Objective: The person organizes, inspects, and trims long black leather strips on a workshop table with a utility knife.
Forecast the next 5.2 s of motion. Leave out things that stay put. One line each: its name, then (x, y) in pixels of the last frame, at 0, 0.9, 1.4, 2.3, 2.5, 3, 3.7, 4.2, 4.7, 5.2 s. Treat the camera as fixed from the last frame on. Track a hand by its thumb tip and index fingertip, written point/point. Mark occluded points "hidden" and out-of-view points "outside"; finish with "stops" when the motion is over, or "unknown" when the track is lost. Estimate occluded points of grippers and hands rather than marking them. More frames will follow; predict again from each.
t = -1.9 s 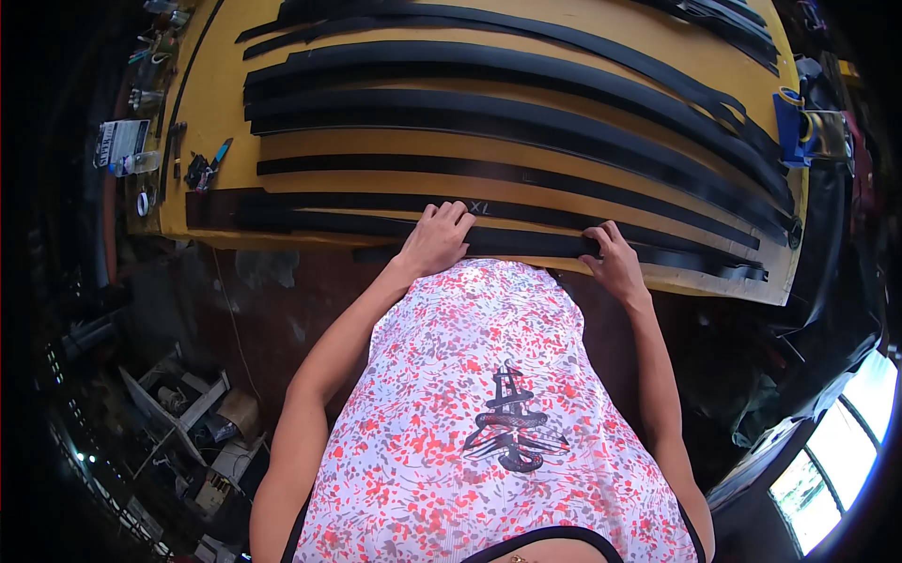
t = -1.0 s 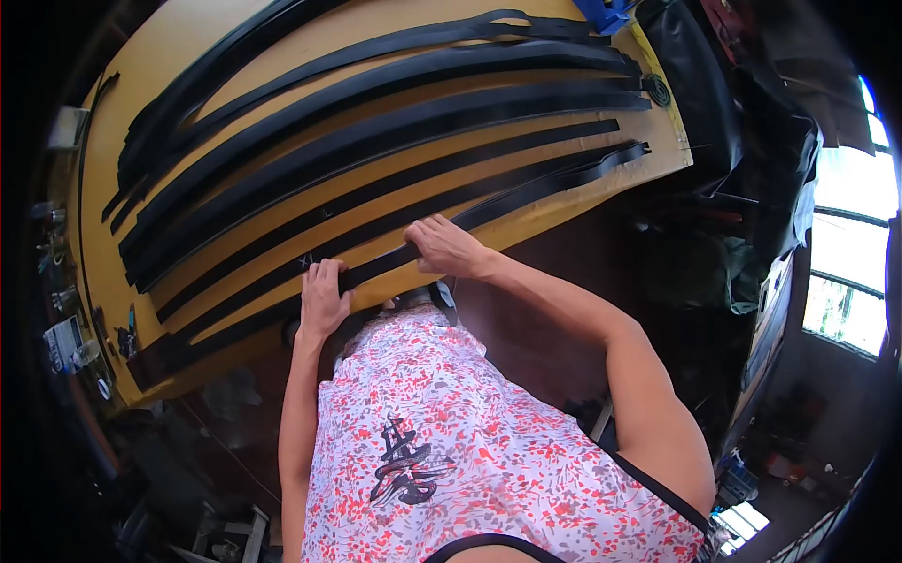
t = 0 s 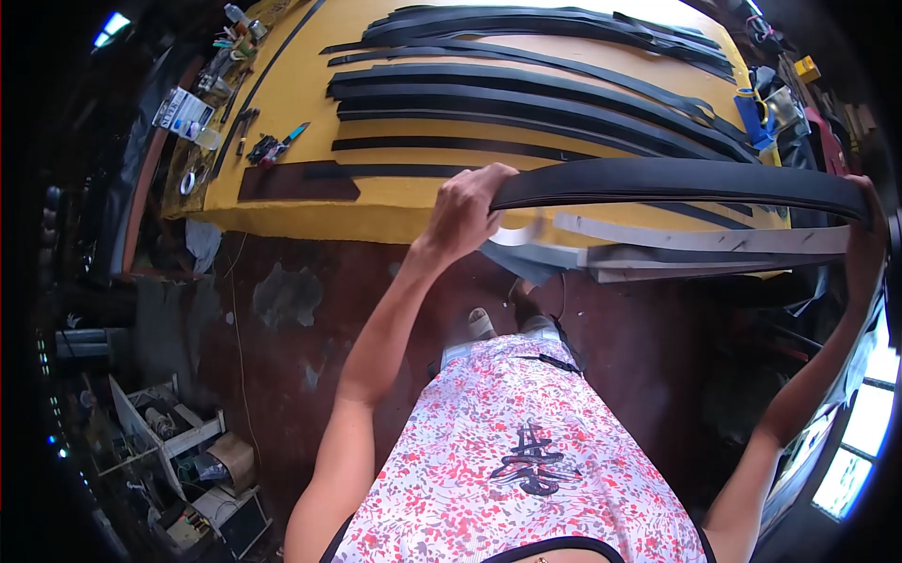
bundle of black leather strips: (620, 180) (564, 203) (522, 233) (513, 240) stops
black leather strip marked XL: (437, 170) (437, 170) (437, 170) (437, 170) (482, 120) (544, 119) (570, 79) (558, 105) stops
long black leather strip: (528, 59) (528, 59) (528, 59) (528, 59) (528, 59) (528, 59) (528, 59) (528, 59) (539, 92) (542, 93)
left hand: (498, 202)/(510, 175) (280, 167)/(286, 156) (312, 187)/(317, 181) (324, 175)/(324, 160) (325, 170)/(324, 159) (292, 148)/(291, 139) (367, 60)/(362, 56) (458, 47)/(462, 38) (464, 55)/(466, 45) (458, 55)/(449, 48)
right hand: (850, 198)/(847, 177) (789, 222)/(788, 216) (752, 244)/(748, 234) (589, 186)/(590, 168) (590, 191)/(599, 177) (709, 175)/(704, 184) (745, 140)/(751, 149) (653, 98)/(650, 84) (657, 98)/(656, 88) (679, 106)/(678, 95)

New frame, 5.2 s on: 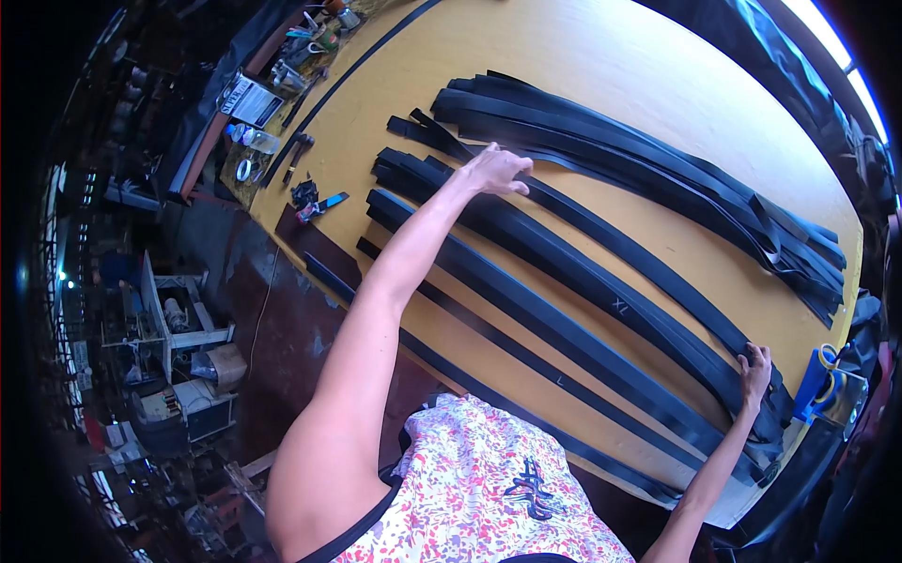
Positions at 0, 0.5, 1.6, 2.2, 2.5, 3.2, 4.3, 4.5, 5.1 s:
bundle of black leather strips: (482, 391) (482, 391) (482, 391) (482, 391) (482, 391) (482, 391) (504, 352) (505, 339) (509, 334)
long black leather strip: (620, 245) (612, 246) (604, 220) (614, 290) (539, 387) (531, 404) hidden hidden hidden
left hand: (526, 191)/(522, 172) (430, 145)/(427, 140) (395, 90)/(390, 90) (283, 176)/(284, 177) (299, 246)/(298, 245) (334, 281)/(327, 276) (323, 270)/(326, 263) (320, 266)/(327, 260) (310, 260)/(316, 254)
right hand: (740, 358)/(749, 345) (741, 360)/(749, 347) (707, 330)/(719, 322) (787, 490)/(793, 483) (728, 519)/(730, 515) (680, 509)/(698, 490) (572, 463)/(591, 432) (476, 408)/(479, 373) (471, 396)/(476, 377)

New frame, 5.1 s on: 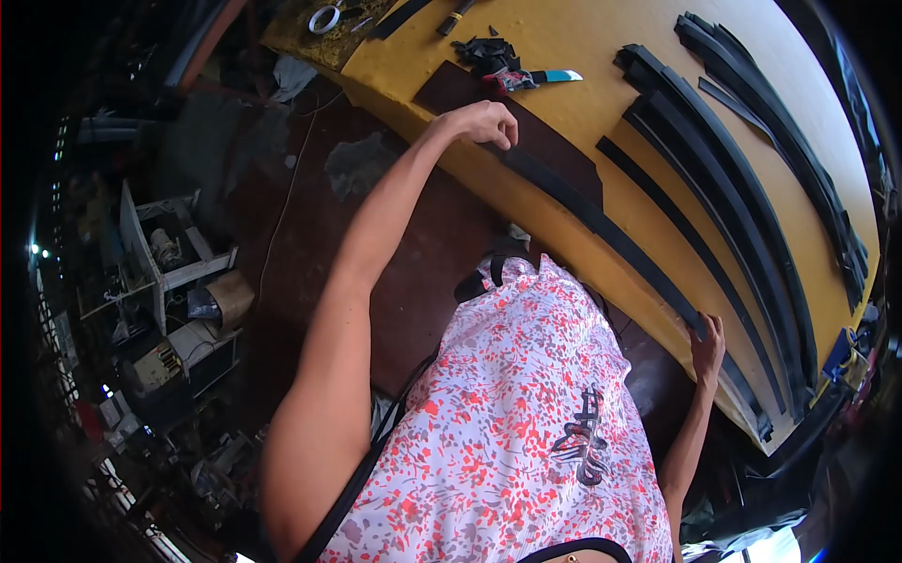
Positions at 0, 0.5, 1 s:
bundle of black leather strips: (637, 260) (612, 237) (623, 258)
right hand: (692, 331)/(703, 313) (611, 253)/(619, 229) (551, 199)/(557, 174)

